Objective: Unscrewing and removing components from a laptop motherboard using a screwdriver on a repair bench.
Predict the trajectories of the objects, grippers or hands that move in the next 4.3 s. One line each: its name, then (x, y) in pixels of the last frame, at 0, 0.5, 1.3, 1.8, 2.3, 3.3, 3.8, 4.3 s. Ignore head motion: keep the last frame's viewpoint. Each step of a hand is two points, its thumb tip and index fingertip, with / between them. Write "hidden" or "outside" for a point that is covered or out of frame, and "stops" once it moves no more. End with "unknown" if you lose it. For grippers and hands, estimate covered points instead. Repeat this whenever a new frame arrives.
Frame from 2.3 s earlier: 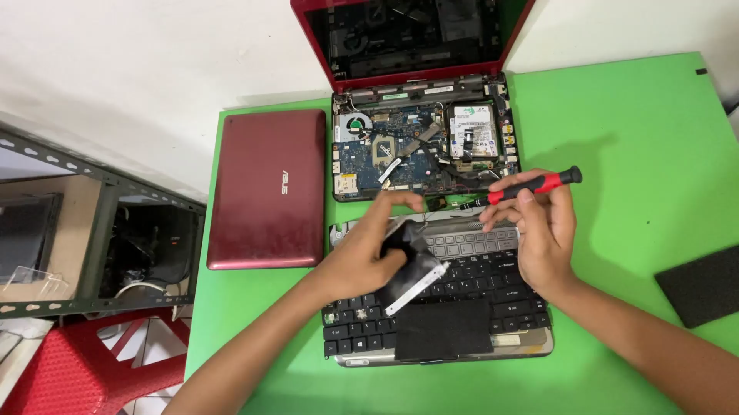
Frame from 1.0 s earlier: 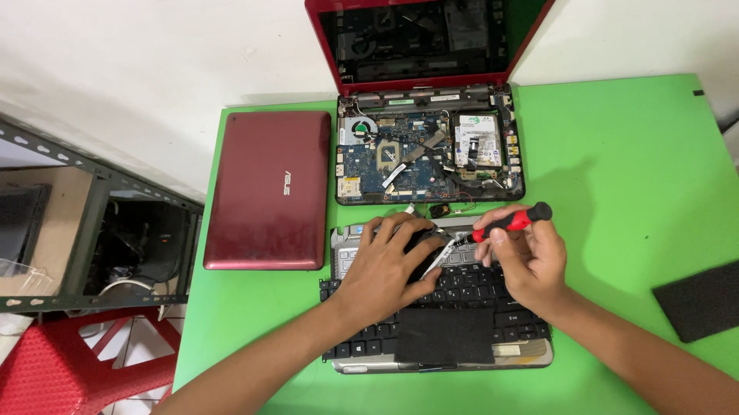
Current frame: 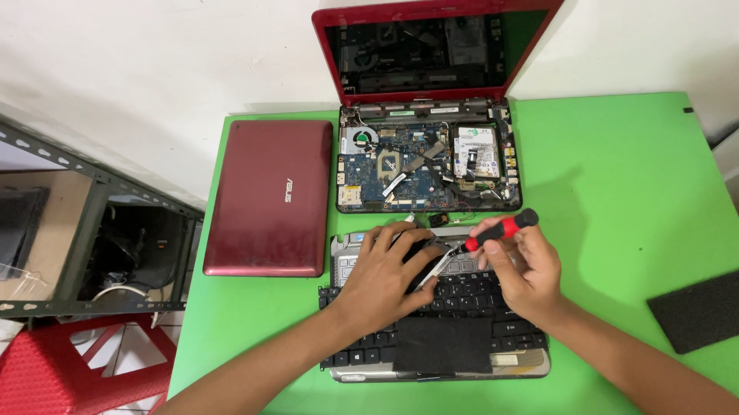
red and black screwdriver: (493, 233) (509, 239) (543, 197) (585, 175) (563, 178) (563, 176) (558, 176) (555, 177)
black drive caddy with silver rails: (420, 263) (420, 267) (437, 287) (436, 319) (431, 307) (424, 307) stops
small black wired speakers: (438, 220) (438, 220) (438, 220) (438, 220) (438, 220) (446, 227) (433, 187) (386, 169)
left hand: (434, 276)/(439, 252) (435, 283)/(440, 260) (432, 268)/(432, 245) (449, 401)/(458, 292) (460, 321)/(437, 224) (454, 241)/(454, 206) (429, 195)/(433, 181) (368, 154)/(389, 162)
right hand: (490, 244)/(485, 226) (509, 250)/(506, 236) (551, 194)/(543, 195) (588, 174)/(581, 178) (578, 174)/(570, 171) (573, 174)/(564, 169) stops

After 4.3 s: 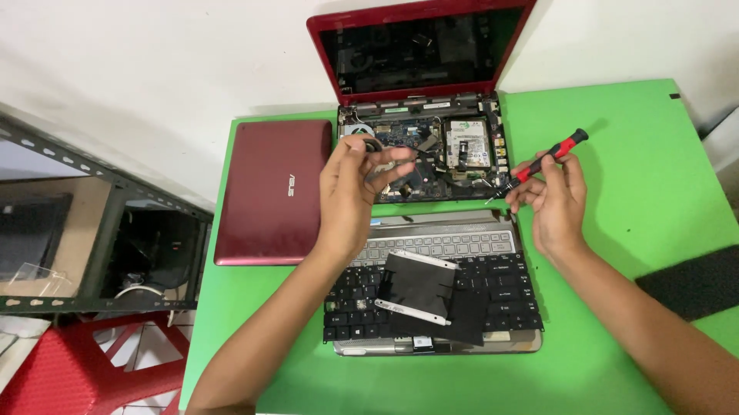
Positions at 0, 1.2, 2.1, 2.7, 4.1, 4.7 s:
red and black screwdriver: (540, 164) (465, 160) (466, 154) (484, 164) (460, 197) (449, 201)
small black wired speakers: (376, 159) (430, 273) (435, 265) (437, 209) (426, 201) (416, 214)
left hand: (357, 145)/(377, 151) (414, 205)/(417, 198) (439, 253)/(437, 243) (429, 202)/(442, 201) (398, 217)/(415, 194) (404, 223)/(402, 215)
right hand: (552, 159)/(544, 157) (461, 168)/(462, 159) (462, 163)/(462, 152) (478, 161)/(475, 161) (438, 204)/(425, 183) (427, 223)/(420, 204)

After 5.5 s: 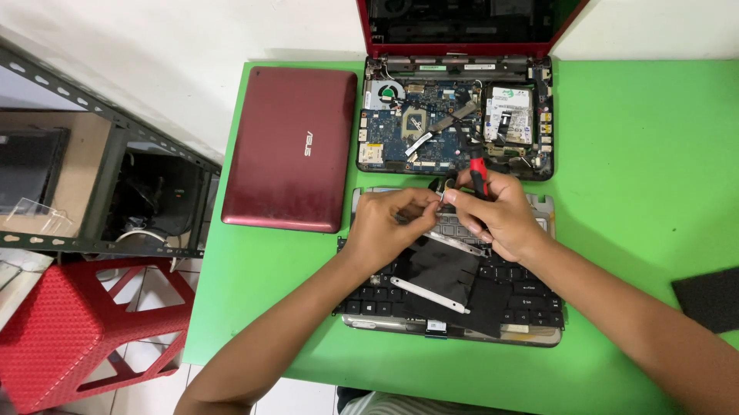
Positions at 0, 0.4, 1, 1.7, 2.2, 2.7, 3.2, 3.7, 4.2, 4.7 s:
left hand: (438, 203)/(440, 200) (436, 208)/(436, 200) (434, 207)/(432, 208) (437, 210)/(434, 206) (432, 205)/(429, 202) (432, 203)/(432, 202) (430, 201)/(432, 200) (424, 197)/(431, 190) (439, 200)/(436, 190) (442, 205)/(430, 188)
right hand: (450, 197)/(456, 187) (445, 208)/(451, 202) (446, 208)/(454, 206) (441, 212)/(450, 207) (445, 213)/(450, 203) (446, 215)/(444, 204) (446, 211)/(439, 193) (466, 182)/(445, 179) (458, 196)/(447, 178) (457, 191)/(457, 182)

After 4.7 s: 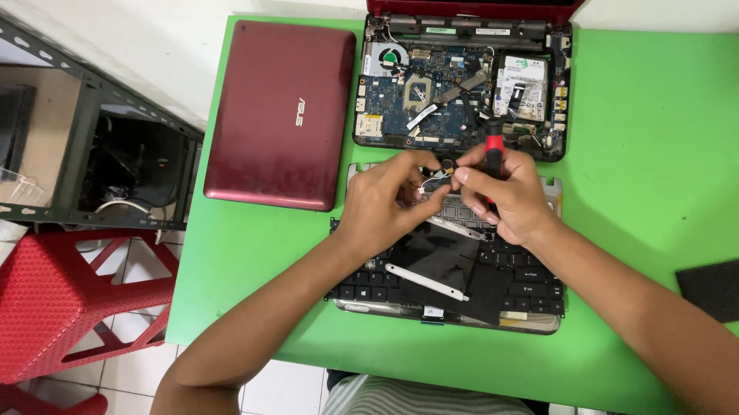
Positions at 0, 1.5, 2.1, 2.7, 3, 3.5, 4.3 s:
red and black screwdriver: (493, 163) (495, 159) (551, 99) (520, 108) (519, 110) (520, 110) (503, 100)
small black wired speakers: (440, 176) (452, 204) (470, 241) (466, 219) stops
left hand: (445, 186)/(434, 168) (448, 221)/(453, 212) (455, 219)/(469, 217) (451, 145)/(456, 136) (472, 145)/(475, 127) (468, 138)/(477, 133) (478, 141)/(484, 135)
right hand: (461, 172)/(461, 162) (499, 131)/(464, 150) (576, 85)/(538, 95) (508, 106)/(493, 116) (510, 106)/(493, 116) (510, 109)/(496, 116) (506, 110)/(479, 96)

